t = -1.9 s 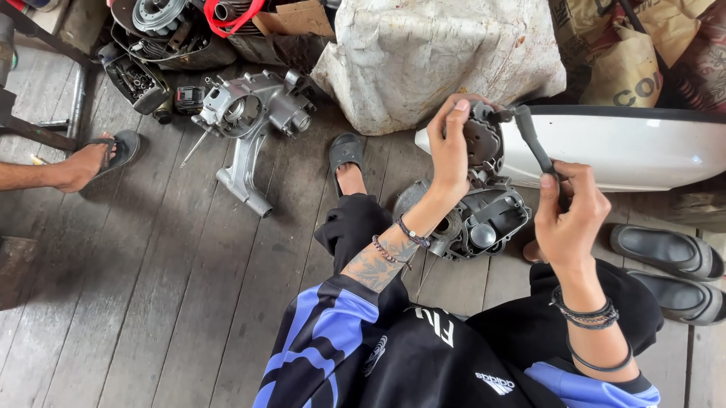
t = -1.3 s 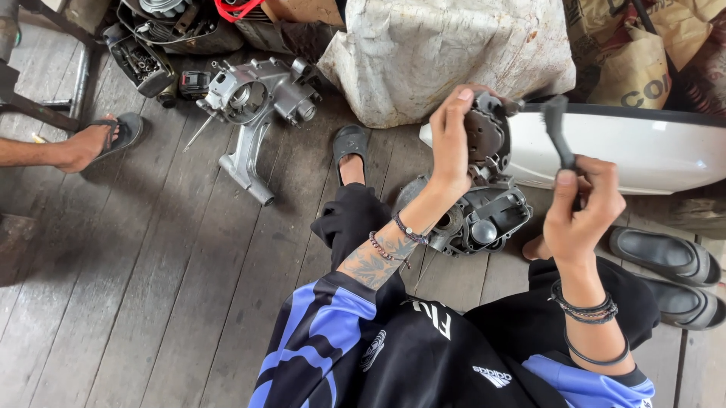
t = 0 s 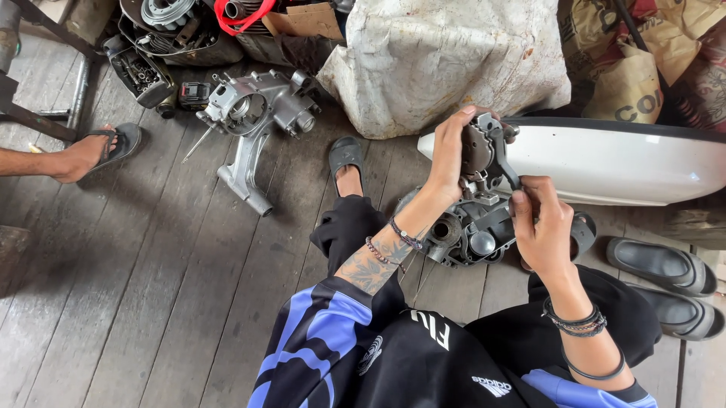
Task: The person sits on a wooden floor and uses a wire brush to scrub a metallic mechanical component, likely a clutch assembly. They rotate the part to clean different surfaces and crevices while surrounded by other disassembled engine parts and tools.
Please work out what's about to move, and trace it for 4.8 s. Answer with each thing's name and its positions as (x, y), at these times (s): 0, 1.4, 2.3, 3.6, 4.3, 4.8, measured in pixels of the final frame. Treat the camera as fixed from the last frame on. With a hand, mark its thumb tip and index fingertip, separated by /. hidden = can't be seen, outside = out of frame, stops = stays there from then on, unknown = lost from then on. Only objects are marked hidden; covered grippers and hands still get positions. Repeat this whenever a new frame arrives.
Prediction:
round metal gear assembly: (483, 151) (488, 154) (510, 139) (518, 155) (487, 148) (501, 162)
dark-handled wire brush: (513, 178) (528, 179) (562, 181) (562, 198) (588, 194) (603, 190)
left hand: (476, 110)/(502, 122) (486, 114)/(503, 122) (523, 125)/(522, 118) (524, 130)/(540, 129) (479, 108)/(509, 107) (500, 120)/(523, 128)
right hand: (524, 189)/(517, 189) (538, 191)/(536, 193) (570, 177)/(572, 180) (549, 179)/(550, 186) (590, 197)/(596, 189) (608, 186)/(611, 182)

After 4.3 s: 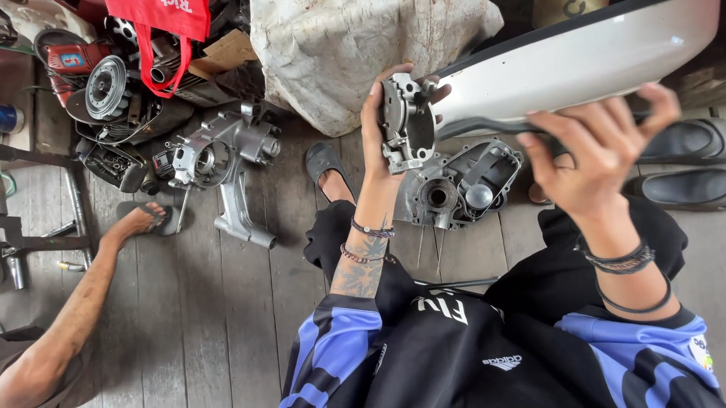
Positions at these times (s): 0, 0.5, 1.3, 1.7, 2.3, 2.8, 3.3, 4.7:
round metal gear assembly: (407, 121) (424, 130) (430, 135) (423, 130) (424, 132) (420, 132) (447, 140) (437, 161)
dark-handled wire brush: (524, 127) (540, 115) (528, 124) (522, 122) (527, 115) (515, 122) (516, 135) (511, 157)
left hand: (379, 86)/(411, 72) (402, 91)/(433, 87) (413, 93)/(443, 90) (404, 91)/(434, 85) (407, 92)/(436, 89) (406, 92)/(434, 87) (475, 131)/(468, 112) (454, 149)/(455, 117)
right hand: (524, 131)/(533, 117) (541, 111)/(547, 103) (524, 130)/(530, 117) (510, 127)/(520, 115) (521, 115)/(529, 110) (509, 121)/(517, 116) (492, 128)/(506, 131) (500, 157)/(511, 150)

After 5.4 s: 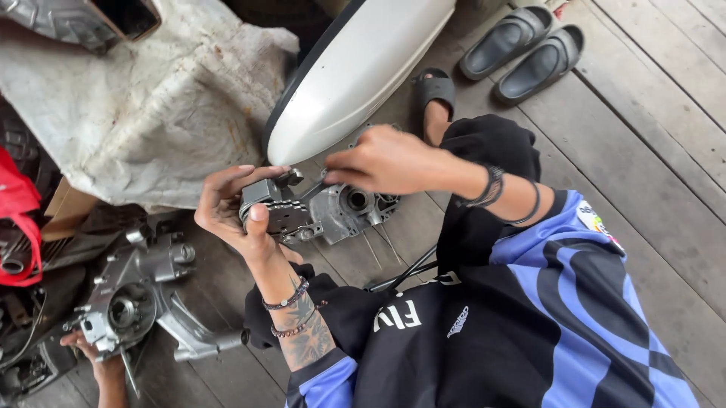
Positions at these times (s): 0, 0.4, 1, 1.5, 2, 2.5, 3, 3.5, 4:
round metal gear assembly: (276, 209) (291, 198) (298, 191) (311, 193) (294, 189) (290, 193) (302, 188) (292, 195) (300, 191)
dark-handled wire brush: (329, 181) (344, 173) (369, 156) (360, 165) (360, 156) (347, 169) (352, 169) (353, 172) (369, 153)
left hand: (261, 212)/(247, 172) (308, 196)/(283, 165) (318, 181)/(299, 162) (336, 185)/(309, 167) (288, 176)/(275, 162) (269, 180)/(260, 167) (311, 183)/(282, 165) (304, 195)/(277, 174) (325, 181)/(297, 168)
right hand: (329, 180)/(332, 176) (337, 179)/(344, 175) (362, 160)/(383, 172) (348, 176)/(354, 175) (356, 170)/(366, 158) (344, 181)/(350, 173) (342, 174)/(364, 183) (353, 172)/(376, 187) (365, 150)/(384, 164)

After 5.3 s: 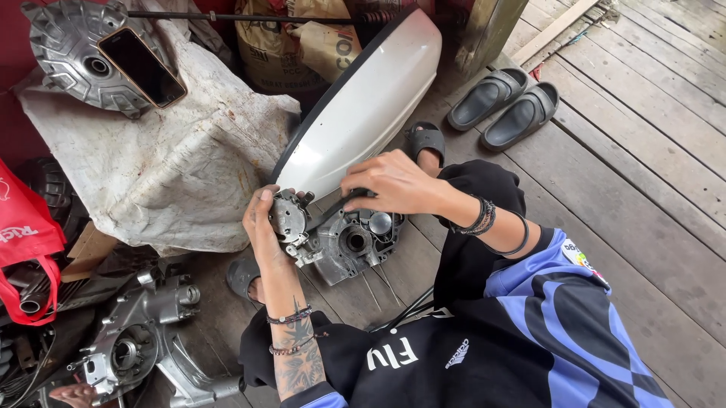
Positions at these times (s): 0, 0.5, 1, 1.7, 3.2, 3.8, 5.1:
round metal gear assembly: (292, 223) (267, 221) (258, 222) (287, 212) (279, 228) (275, 219) (252, 229)
dark-handled wire brush: (352, 196) (341, 207) (333, 188) (338, 203) (352, 205) (353, 202) (335, 217)
left hand: (267, 192)/(279, 190) (233, 196)/(252, 188) (218, 199)/(242, 182) (277, 197)/(287, 181) (277, 206)/(287, 186) (272, 198)/(275, 181) (219, 222)/(224, 192)
right hand: (343, 210)/(349, 199) (344, 216)/(350, 205) (341, 189)/(336, 183) (336, 201)/(339, 198) (347, 211)/(359, 205) (350, 209)/(354, 203) (344, 217)/(344, 208)

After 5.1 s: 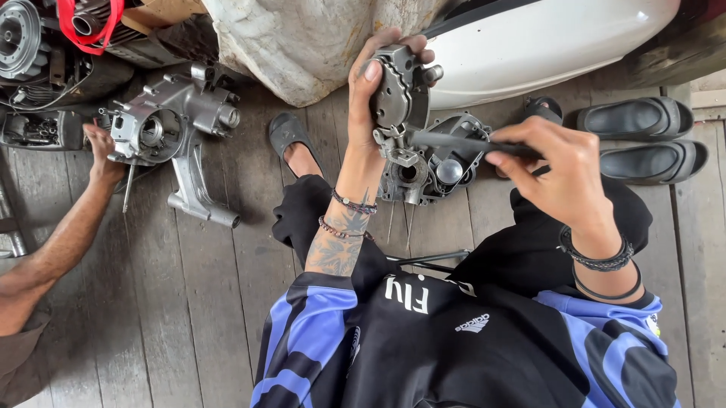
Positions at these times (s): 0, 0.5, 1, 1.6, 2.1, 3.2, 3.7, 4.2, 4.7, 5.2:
round metal gear assembly: (399, 100) (416, 106) (428, 114) (446, 126) (439, 117) (435, 98) (446, 100) (442, 105) (431, 76) (423, 78)
dark-handled wire brush: (479, 145) (499, 146) (483, 146) (493, 145) (488, 142) (536, 119) (528, 108) (556, 87) (524, 100) (534, 97)
left hand: (377, 67)/(399, 35) (429, 85)/(440, 57) (446, 97)/(456, 72) (469, 118)/(478, 99) (463, 102)/(467, 78) (403, 69)/(443, 51) (445, 91)/(464, 66) (425, 77)/(457, 65) (407, 44)/(436, 41) (375, 52)/(431, 21)
right hand: (490, 151)/(496, 142) (492, 147)/(510, 144) (471, 150)/(499, 143) (461, 159)/(486, 147) (469, 150)/(503, 141) (509, 129)/(528, 115) (520, 116)/(545, 103) (548, 92)/(576, 89) (513, 108)/(530, 101) (531, 101)/(539, 115)

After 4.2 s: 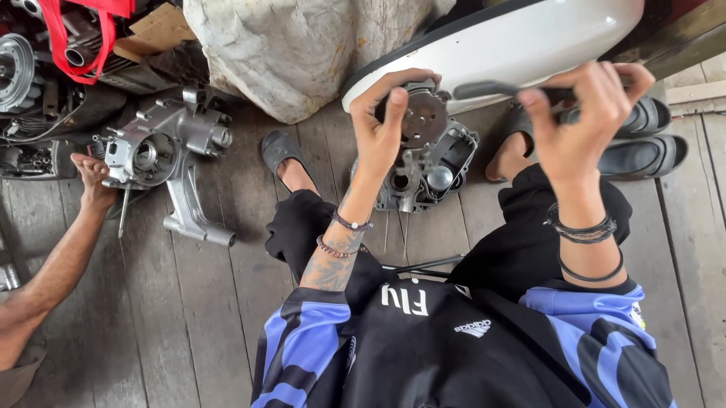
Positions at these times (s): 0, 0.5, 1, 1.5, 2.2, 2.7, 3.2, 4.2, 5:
round metal gear assembly: (421, 116) (411, 89) (403, 91) (414, 96) (423, 105) (409, 104) (403, 100) (422, 116) (429, 113)
dark-handled wire brush: (528, 93) (500, 106) (509, 103) (468, 117) (475, 126) (474, 111) (466, 115) (463, 135) (482, 126)
left hand: (402, 91)/(432, 78) (387, 61)/(413, 57) (356, 70)/(407, 38) (386, 75)/(416, 54) (400, 83)/(432, 60) (380, 79)/(417, 56) (369, 77)/(412, 55) (417, 79)/(440, 85) (422, 81)/(445, 80)
right hand: (520, 98)/(548, 94) (490, 115)/(506, 108) (505, 107)/(515, 120) (466, 126)/(471, 123) (463, 130)/(468, 123) (472, 118)/(477, 113) (468, 124)/(472, 122) (461, 142)/(465, 133) (463, 138)/(492, 117)

